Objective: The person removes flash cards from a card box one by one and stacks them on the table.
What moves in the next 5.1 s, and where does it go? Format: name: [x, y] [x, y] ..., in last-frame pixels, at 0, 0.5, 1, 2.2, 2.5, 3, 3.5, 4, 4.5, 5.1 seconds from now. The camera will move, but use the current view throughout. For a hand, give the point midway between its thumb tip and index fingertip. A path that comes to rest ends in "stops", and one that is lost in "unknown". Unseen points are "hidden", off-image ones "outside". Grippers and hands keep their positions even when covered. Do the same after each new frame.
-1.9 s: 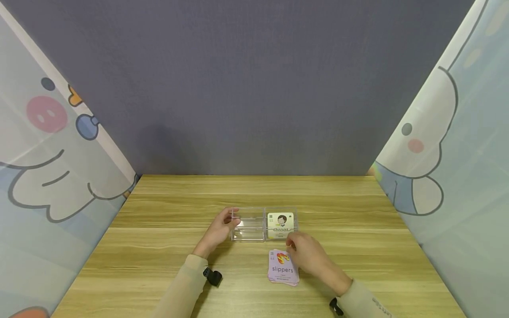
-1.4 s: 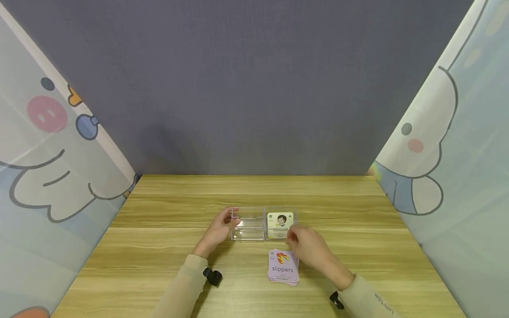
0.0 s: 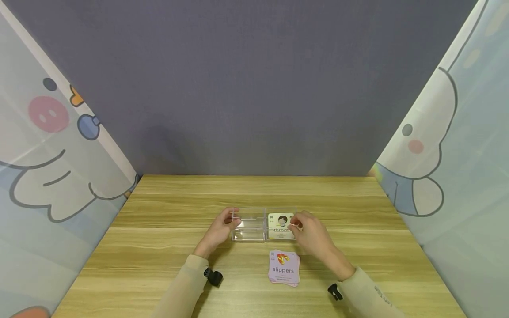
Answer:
right hand: [290, 231] [291, 228] [291, 226] [291, 219] [290, 219] [289, 220] [290, 220] [290, 219] stops

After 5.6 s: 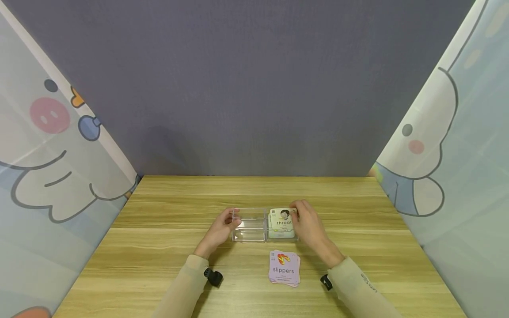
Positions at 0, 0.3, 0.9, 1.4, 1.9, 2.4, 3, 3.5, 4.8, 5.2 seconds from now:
yellow "throat" flash card: [283, 221] [283, 219] [284, 217] [285, 216] [284, 216] [286, 219] [286, 222] [284, 227] [285, 236] [286, 239]
right hand: [291, 213] [291, 212] [292, 209] [293, 209] [294, 209] [295, 212] [296, 216] [294, 220] [293, 231] [294, 233]

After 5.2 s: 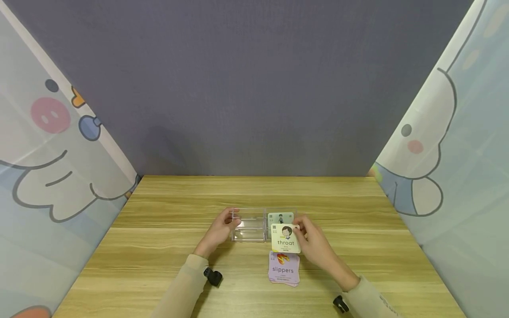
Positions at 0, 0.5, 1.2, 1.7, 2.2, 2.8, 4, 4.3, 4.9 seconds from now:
yellow "throat" flash card: [285, 238] [286, 240] [286, 243] [285, 246] [286, 248] [285, 253] [283, 260] [283, 262] [282, 265]
right hand: [294, 233] [294, 234] [295, 238] [295, 241] [294, 244] [293, 247] [290, 253] [289, 255] [290, 260]

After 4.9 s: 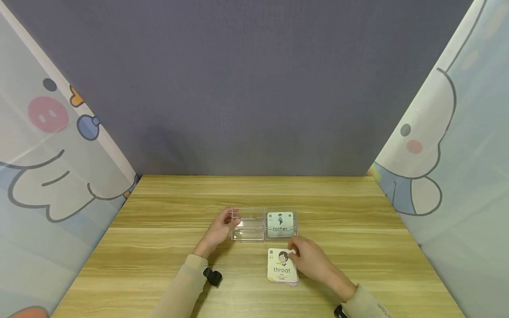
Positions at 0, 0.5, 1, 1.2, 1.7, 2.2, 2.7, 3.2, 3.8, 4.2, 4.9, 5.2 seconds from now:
right hand: [289, 259] [290, 261] [290, 261] [290, 258] [290, 252] [289, 247] [290, 240] [291, 235] [291, 229] [291, 226] [290, 221] [290, 220]

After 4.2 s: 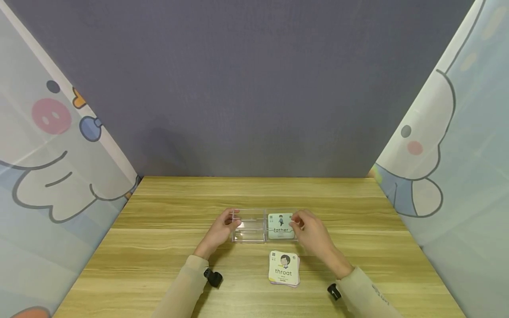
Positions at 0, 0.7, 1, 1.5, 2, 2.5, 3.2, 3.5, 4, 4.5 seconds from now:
right hand: [292, 227] [290, 222] [290, 221] [290, 220] [290, 219] [287, 218] [287, 220] [287, 219] stops

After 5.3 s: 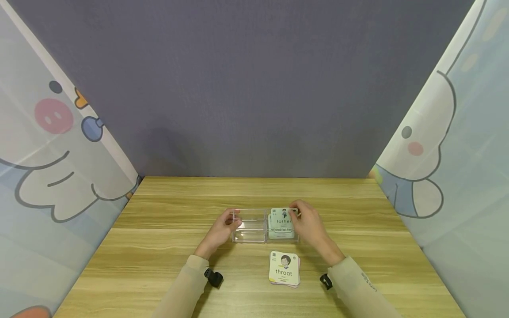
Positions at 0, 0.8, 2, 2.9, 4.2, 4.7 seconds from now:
pale green "father" flash card: [284, 220] [284, 217] [285, 217] [284, 222] [284, 230] [282, 235]
right hand: [290, 214] [291, 212] [293, 211] [293, 215] [290, 223] [290, 228]

